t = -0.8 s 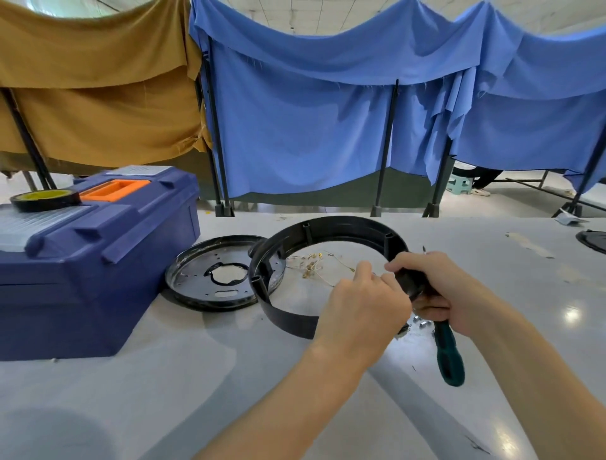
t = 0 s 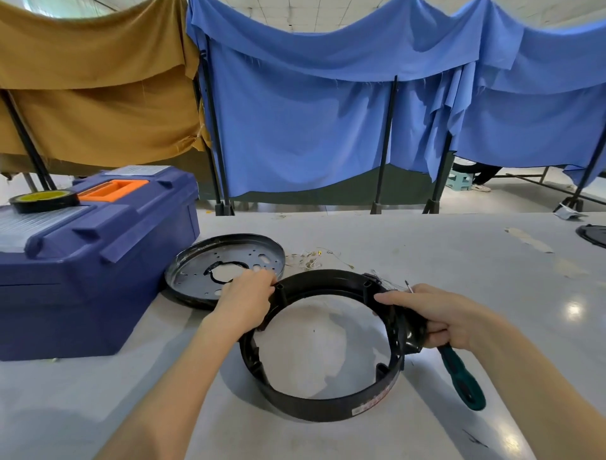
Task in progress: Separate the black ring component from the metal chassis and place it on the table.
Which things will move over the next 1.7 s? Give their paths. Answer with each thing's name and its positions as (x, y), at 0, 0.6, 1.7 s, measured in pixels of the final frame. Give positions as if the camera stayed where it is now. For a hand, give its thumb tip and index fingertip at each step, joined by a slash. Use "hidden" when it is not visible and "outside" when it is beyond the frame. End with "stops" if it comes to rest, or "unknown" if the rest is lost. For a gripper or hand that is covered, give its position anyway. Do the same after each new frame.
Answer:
black plastic ring: (324, 343) (309, 356) (308, 356)
green-handled screwdriver: (450, 359) (462, 348) (440, 289)
left hand: (269, 282)/(272, 281) (254, 290)/(251, 277) (323, 296)/(315, 294)
right hand: (374, 302)/(391, 314) (397, 280)/(398, 316) (427, 261)/(435, 284)

